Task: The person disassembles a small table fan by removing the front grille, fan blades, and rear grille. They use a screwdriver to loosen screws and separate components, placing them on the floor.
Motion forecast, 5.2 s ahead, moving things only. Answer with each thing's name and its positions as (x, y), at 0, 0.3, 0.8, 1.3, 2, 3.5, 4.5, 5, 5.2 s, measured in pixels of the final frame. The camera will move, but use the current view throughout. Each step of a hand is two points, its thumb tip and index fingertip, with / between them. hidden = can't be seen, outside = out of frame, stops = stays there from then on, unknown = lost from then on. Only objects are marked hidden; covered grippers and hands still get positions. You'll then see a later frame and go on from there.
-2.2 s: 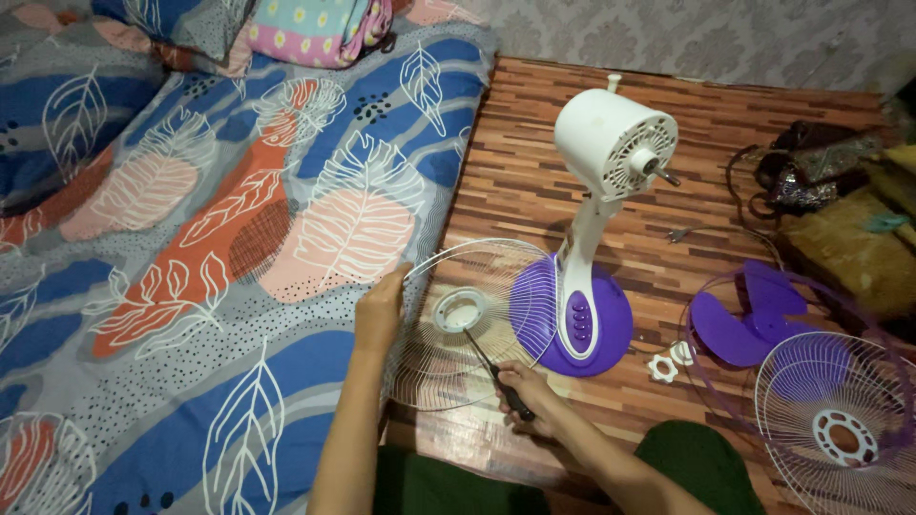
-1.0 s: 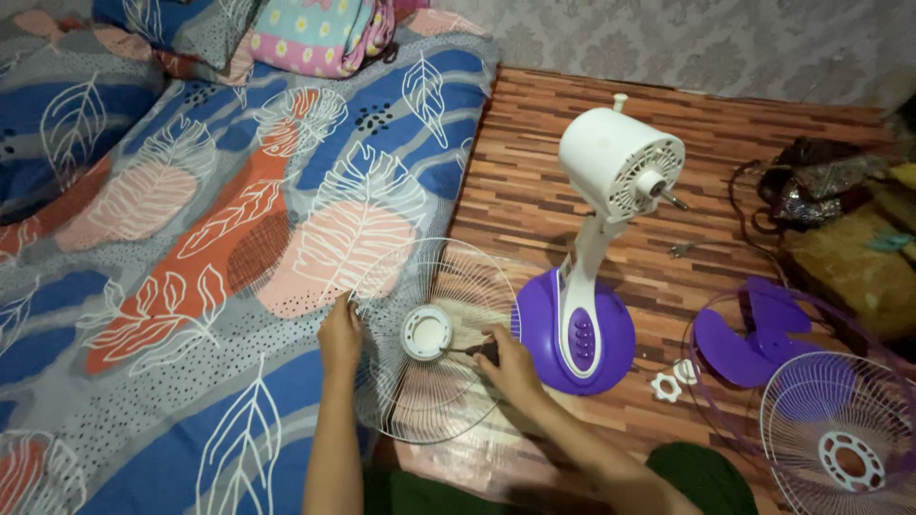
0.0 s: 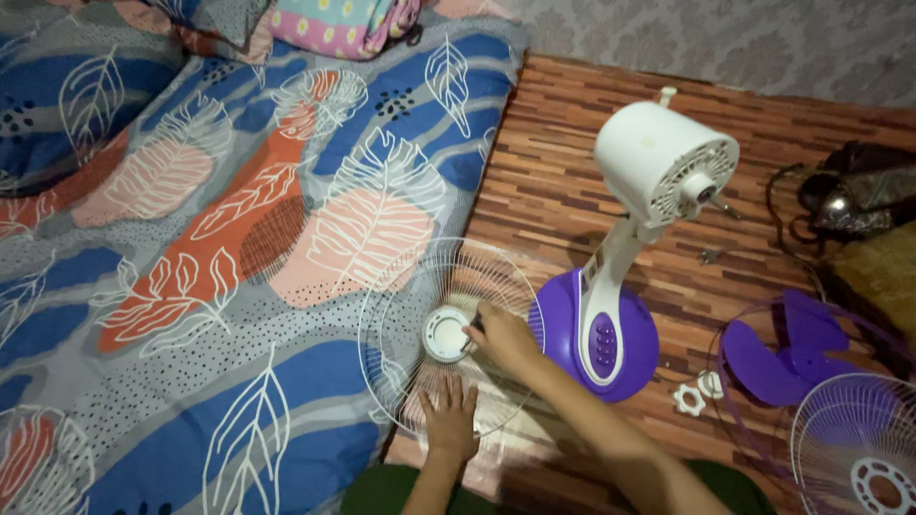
left hand: (477, 435)/(472, 387) (481, 438)/(474, 387) (481, 438)/(473, 387) (480, 438)/(473, 386) (489, 434)/(474, 386) (456, 413)/(446, 360) stops
right hand: (465, 330)/(483, 320) (466, 337)/(473, 317) (481, 341)/(478, 323) (477, 343)/(471, 324) (464, 335)/(472, 320) (479, 343)/(470, 318) (492, 334)/(480, 318) (492, 334)/(491, 323) (496, 341)/(492, 324)

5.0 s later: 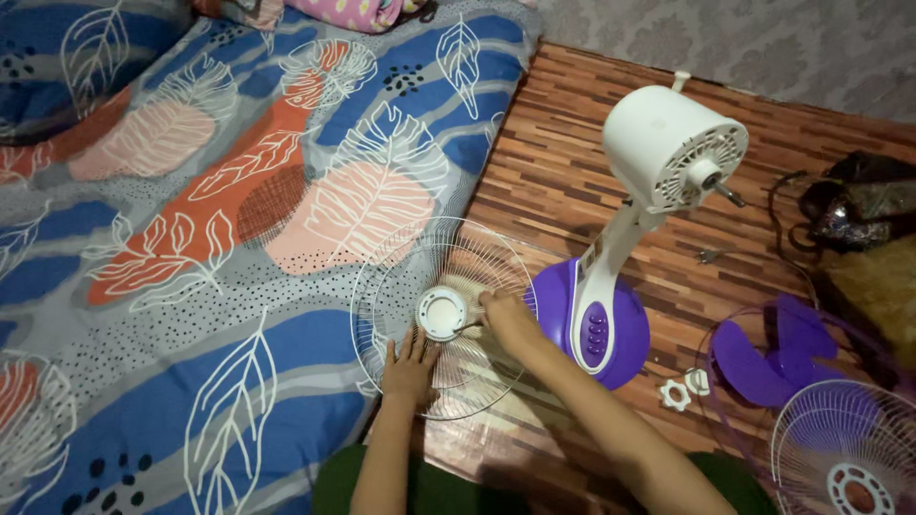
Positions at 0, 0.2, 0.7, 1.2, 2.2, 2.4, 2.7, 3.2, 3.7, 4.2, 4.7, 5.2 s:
black-handled screwdriver: (481, 318) (484, 319) (478, 313) (468, 309) (457, 299) (454, 297) (455, 296) (453, 297) (453, 297) (456, 296) (478, 298) (534, 312)
left hand: (436, 397)/(437, 346) (438, 398)/(439, 347) (434, 395)/(436, 343) (435, 359)/(431, 337) (449, 337)/(449, 331) (450, 335)/(447, 329) (450, 331)/(448, 324) (444, 331)/(447, 326) (445, 333)/(442, 323) (446, 333)/(444, 327) (449, 337)/(445, 331) (501, 369)/(502, 366)
right hand: (484, 317)/(484, 307) (488, 324)/(485, 307) (478, 312)/(477, 300) (459, 305)/(466, 289) (459, 308)/(449, 284) (455, 308)/(445, 285) (448, 307)/(448, 283) (450, 306)/(445, 278) (451, 308)/(445, 286) (454, 303)/(448, 278) (480, 296)/(478, 275) (556, 296)/(559, 287)

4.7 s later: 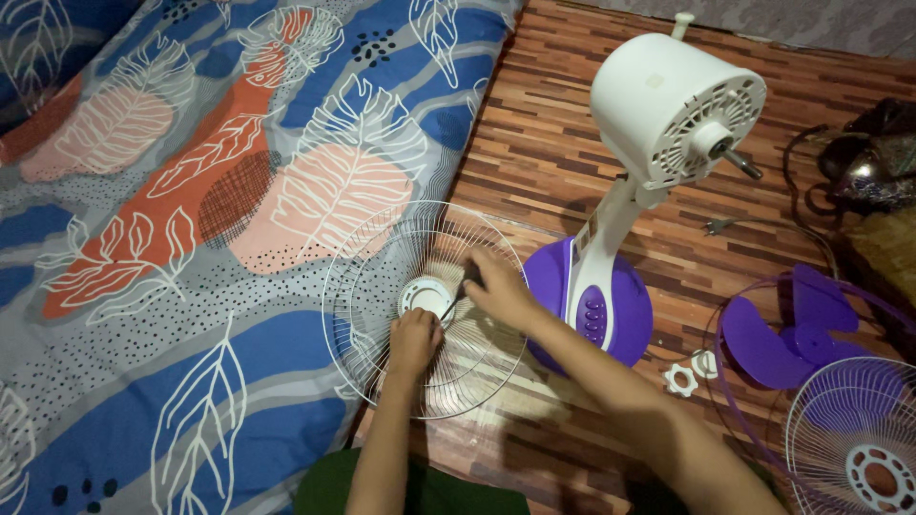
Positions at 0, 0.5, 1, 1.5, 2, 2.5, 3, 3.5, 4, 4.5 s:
black-handled screwdriver: (464, 286) (530, 297) (570, 312) (572, 318) (545, 307) (483, 280) (454, 283) (445, 287) (444, 288) (436, 290)
left hand: (440, 327)/(435, 321) (495, 360)/(496, 357) (532, 373)/(534, 370) (527, 373)/(532, 368) (497, 360)/(498, 353) (422, 352)/(413, 323) (424, 359)/(416, 317) (424, 359)/(413, 316) (425, 357)/(413, 314) (422, 357)/(407, 311)
right hand: (466, 284)/(463, 262) (553, 279)/(556, 268) (601, 296)/(604, 288) (601, 300)/(604, 291) (576, 290)/(579, 280) (494, 272)/(501, 263) (464, 278)/(468, 265) (452, 284)/(457, 270) (450, 287)/(454, 273) (434, 286)/(450, 274)

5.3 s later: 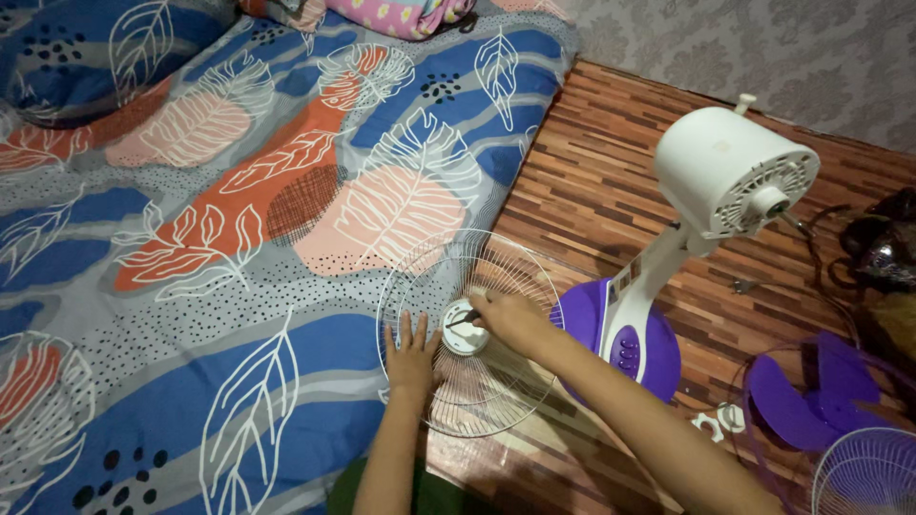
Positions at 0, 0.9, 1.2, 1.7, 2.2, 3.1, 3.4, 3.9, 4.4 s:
right hand: (472, 322)/(474, 304) (472, 317)/(461, 303) (454, 311)/(473, 287) (462, 315)/(470, 295) (468, 317)/(465, 298) (463, 309)/(470, 286) (474, 314)/(472, 294) (481, 308)/(485, 292) (477, 305)/(484, 286)

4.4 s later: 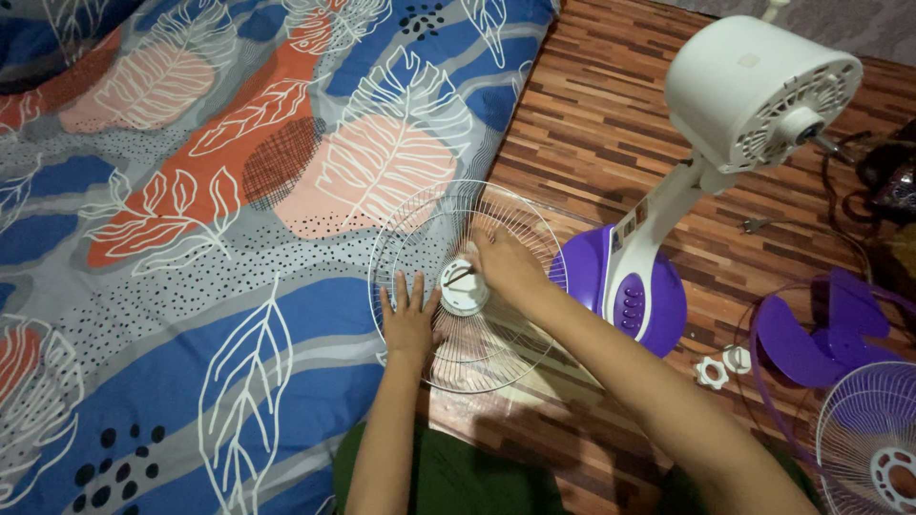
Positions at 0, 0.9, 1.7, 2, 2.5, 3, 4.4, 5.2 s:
right hand: (470, 260)/(478, 240) (476, 266)/(465, 245) (467, 262)/(482, 250) (483, 279)/(479, 259) (464, 255)/(487, 244) (460, 268)/(466, 247) (471, 283)/(454, 270) (479, 276)/(472, 266)

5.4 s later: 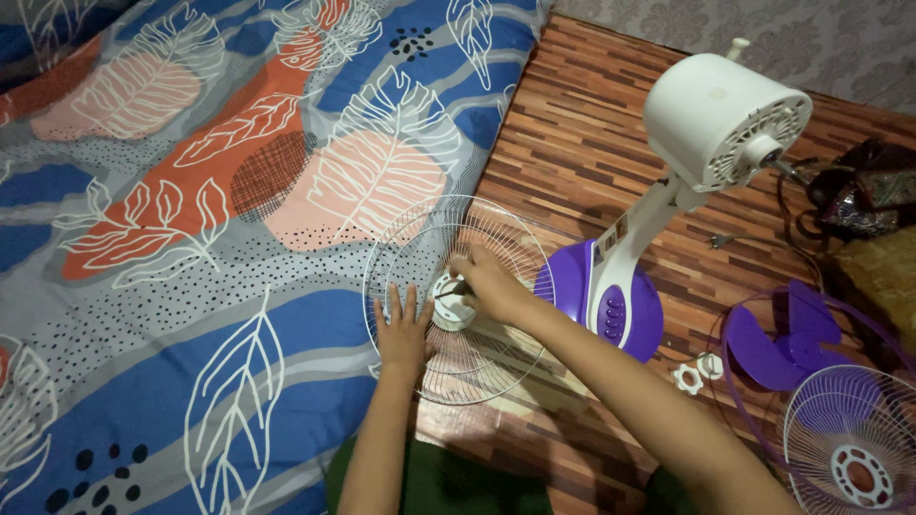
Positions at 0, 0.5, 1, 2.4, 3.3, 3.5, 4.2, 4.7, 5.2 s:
black-handled screwdriver: (462, 288) (468, 291) (467, 290) (470, 283) (475, 299) (477, 295) (483, 301) stops
left hand: (438, 349)/(432, 297) (423, 301)/(427, 297) (431, 300)/(435, 296) (437, 350)/(431, 304) stops
right hand: (459, 291)/(456, 275) (466, 283)/(479, 276) (478, 303)/(464, 284) (470, 274)/(480, 251) (471, 289)/(493, 284) (485, 302)/(489, 285) (496, 317)/(495, 294) (493, 317)/(497, 300) (494, 319)/(495, 307)

